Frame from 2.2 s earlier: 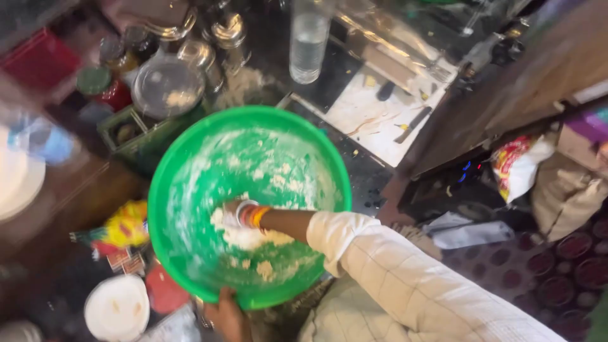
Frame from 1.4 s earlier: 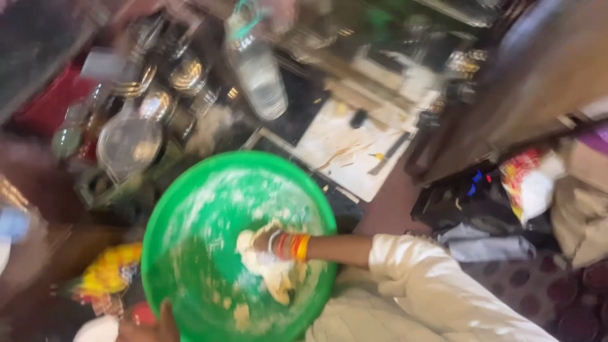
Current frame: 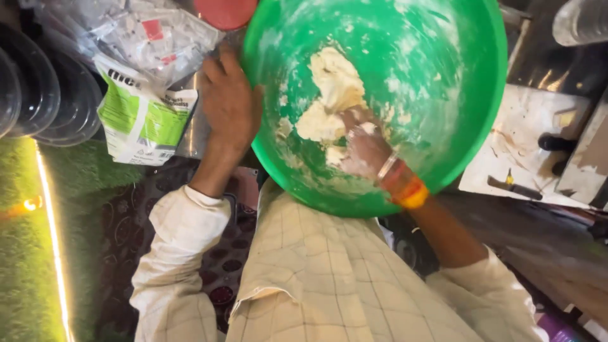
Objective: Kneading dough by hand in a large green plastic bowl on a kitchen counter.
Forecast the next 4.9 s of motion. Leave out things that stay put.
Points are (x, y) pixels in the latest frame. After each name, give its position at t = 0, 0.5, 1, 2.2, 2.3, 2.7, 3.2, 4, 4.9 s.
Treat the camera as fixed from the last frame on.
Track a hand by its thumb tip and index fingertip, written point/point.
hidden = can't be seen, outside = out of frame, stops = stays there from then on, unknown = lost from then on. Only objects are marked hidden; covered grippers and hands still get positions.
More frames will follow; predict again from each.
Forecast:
large green plastic bowl: (373, 85) (354, 79) stops
lump of pale dough: (333, 97) (321, 126) (324, 116) (352, 109) (360, 102) (349, 101) (351, 99) (357, 122) (359, 107)
left hand: (265, 91)/(235, 54) (300, 161)/(319, 82) (309, 111)/(322, 88) (323, 128)/(338, 99) (344, 106)/(346, 77) (351, 72)/(350, 61) (356, 66)/(343, 69) (344, 156)/(350, 99) (355, 129)/(357, 91)
right hand: (331, 148)/(340, 119) (331, 143)/(336, 92) (325, 121)/(333, 89) (366, 133)/(369, 111) (367, 106)/(376, 87) (357, 77)/(363, 74) (367, 78)/(371, 82) (353, 135)/(358, 102) (366, 114)/(377, 97)

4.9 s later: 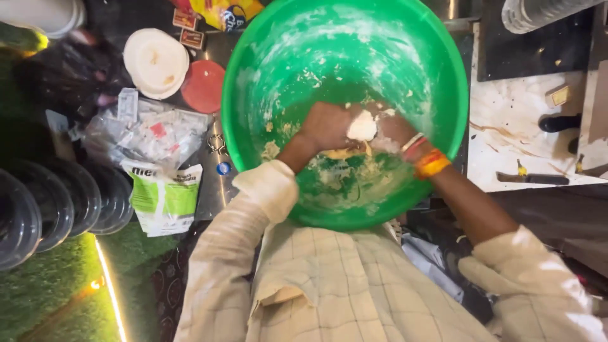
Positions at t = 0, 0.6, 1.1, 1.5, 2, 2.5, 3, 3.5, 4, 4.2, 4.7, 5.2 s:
lump of pale dough: (357, 130) (361, 167) (342, 148) (352, 130) (346, 141) (343, 126) (334, 145) (348, 118) (354, 152) (363, 153) (339, 139) (350, 124)
left hand: (361, 152)/(350, 118) (344, 169)/(340, 153) (343, 132)/(335, 128) (342, 128)/(333, 128) (338, 139)/(327, 139) (341, 153)/(330, 122) (330, 158)/(322, 129) (331, 135)/(331, 126) (341, 159)/(334, 145) (359, 172)/(350, 149) (348, 158)/(322, 123) (337, 137)/(320, 115)
right hand: (365, 134)/(369, 116) (392, 152)/(380, 132) (345, 127)/(349, 119) (354, 72)/(359, 58) (353, 112)/(360, 99) (350, 76)/(353, 62) (339, 130)/(339, 109) (352, 61)/(358, 44) (367, 156)/(355, 147) (371, 139)/(360, 136) (343, 133)/(342, 136) (345, 73)/(334, 78)

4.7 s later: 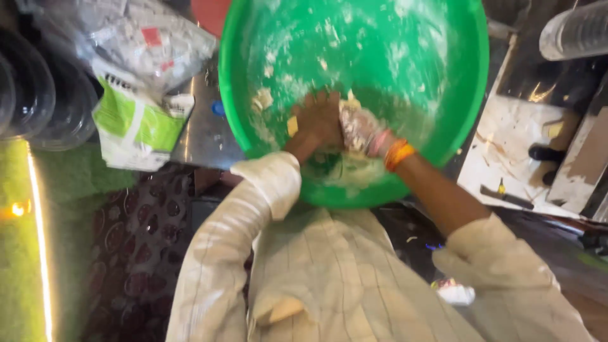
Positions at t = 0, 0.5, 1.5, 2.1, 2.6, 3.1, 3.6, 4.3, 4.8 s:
lump of pale dough: (342, 122) (359, 108) (364, 136) (362, 123) (376, 138) (364, 109) (373, 134) (353, 140) (366, 137)
left hand: (345, 149)/(333, 99) (342, 119)/(335, 86) (341, 136)/(340, 112) (342, 130)/(340, 110) (341, 142)/(341, 124) (346, 145)/(336, 110) (337, 134)/(332, 118) (334, 172)/(329, 137) (335, 169)/(329, 141)
right hand: (348, 115)/(345, 118) (378, 47)/(364, 46) (408, 79)/(394, 78) (387, 118)/(380, 125) (415, 97)/(395, 93) (370, 94)/(358, 96) (363, 87)/(352, 87) (360, 106)/(361, 99) (355, 123)/(348, 104)

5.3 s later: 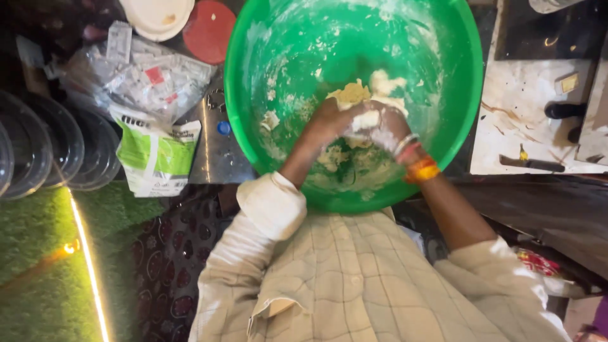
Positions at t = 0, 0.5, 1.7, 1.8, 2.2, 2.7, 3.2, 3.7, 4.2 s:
lump of pale dough: (361, 109) (359, 109) (359, 124) (356, 123) (369, 115) (370, 92) (368, 82) (361, 89) (350, 79)
left hand: (361, 105)/(357, 103) (362, 84)/(351, 76) (375, 63)/(368, 57) (372, 81)/(370, 70) (373, 97)/(368, 82) (399, 53)/(396, 15) (380, 80)/(373, 52) (378, 34)/(363, 26) (378, 83)/(367, 54)
right hand: (355, 131)/(367, 97) (387, 97)/(369, 98) (357, 87)/(349, 90) (357, 88)/(350, 91) (367, 124)/(374, 104) (367, 115)/(371, 101) (368, 107)/(369, 94) (365, 124)/(366, 99) (358, 112)/(370, 93)

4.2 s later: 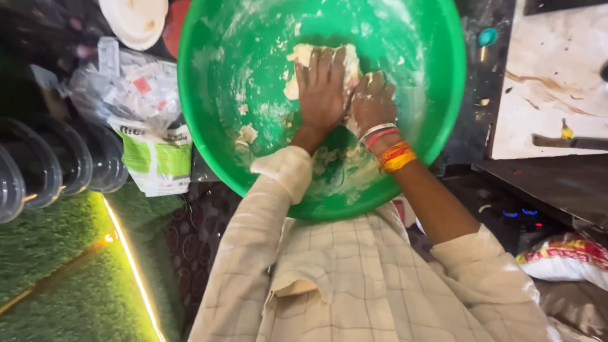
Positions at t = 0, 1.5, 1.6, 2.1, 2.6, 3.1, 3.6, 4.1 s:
lump of pale dough: (328, 76) (311, 124) (308, 138) (317, 111) (309, 66) (333, 60) (314, 116) (315, 136)
left hand: (355, 80)/(337, 49) (312, 97)/(296, 81) (318, 111)/(302, 89) (327, 93)/(306, 72) (336, 37)/(323, 34) (356, 11)/(334, 26) (321, 158)/(323, 137) (315, 158)/(317, 131)
right hand: (346, 107)/(356, 84) (328, 127)/(324, 103) (327, 147)/(319, 119) (351, 73)/(345, 57) (338, 72)/(346, 56) (333, 95)/(377, 46) (331, 114)/(336, 77) (329, 116)/(326, 88)

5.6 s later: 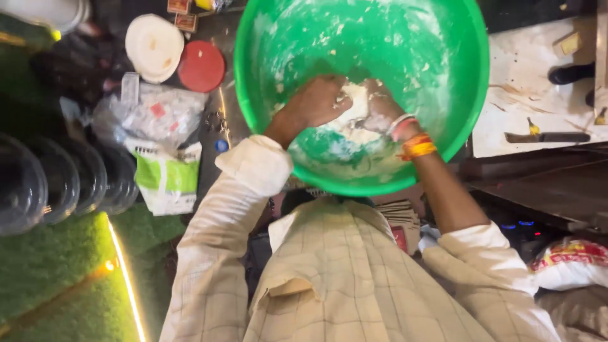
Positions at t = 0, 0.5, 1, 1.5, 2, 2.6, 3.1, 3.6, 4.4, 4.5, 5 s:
large green plastic bowl: (361, 72) (361, 72) (361, 72) (361, 72) (361, 72) (361, 72) (361, 72) (361, 72) (360, 73) (348, 64) (361, 71)
lump of pale dough: (351, 110) (332, 152) (349, 123) (349, 123) (349, 123) (349, 123) (350, 131) (361, 112) (339, 114) (339, 114) (312, 93)
left hand: (347, 101)/(341, 86) (337, 190)/(340, 158) (347, 128)/(353, 103) (338, 63)/(360, 65) (322, 44)/(352, 46) (321, 21)/(340, 28) (340, 137)/(337, 107) (338, 97)/(326, 65) (287, 100)/(259, 73) (277, 121)/(243, 103) (286, 141)/(260, 125)
right hand: (349, 129)/(357, 90) (365, 149)/(359, 134) (351, 125)/(347, 127) (345, 62)/(346, 67) (347, 48)/(345, 37) (341, 64)/(340, 47) (350, 132)/(353, 102) (365, 102)/(369, 82) (369, 116)/(376, 96) (351, 114)/(359, 79) (305, 92)/(297, 65)

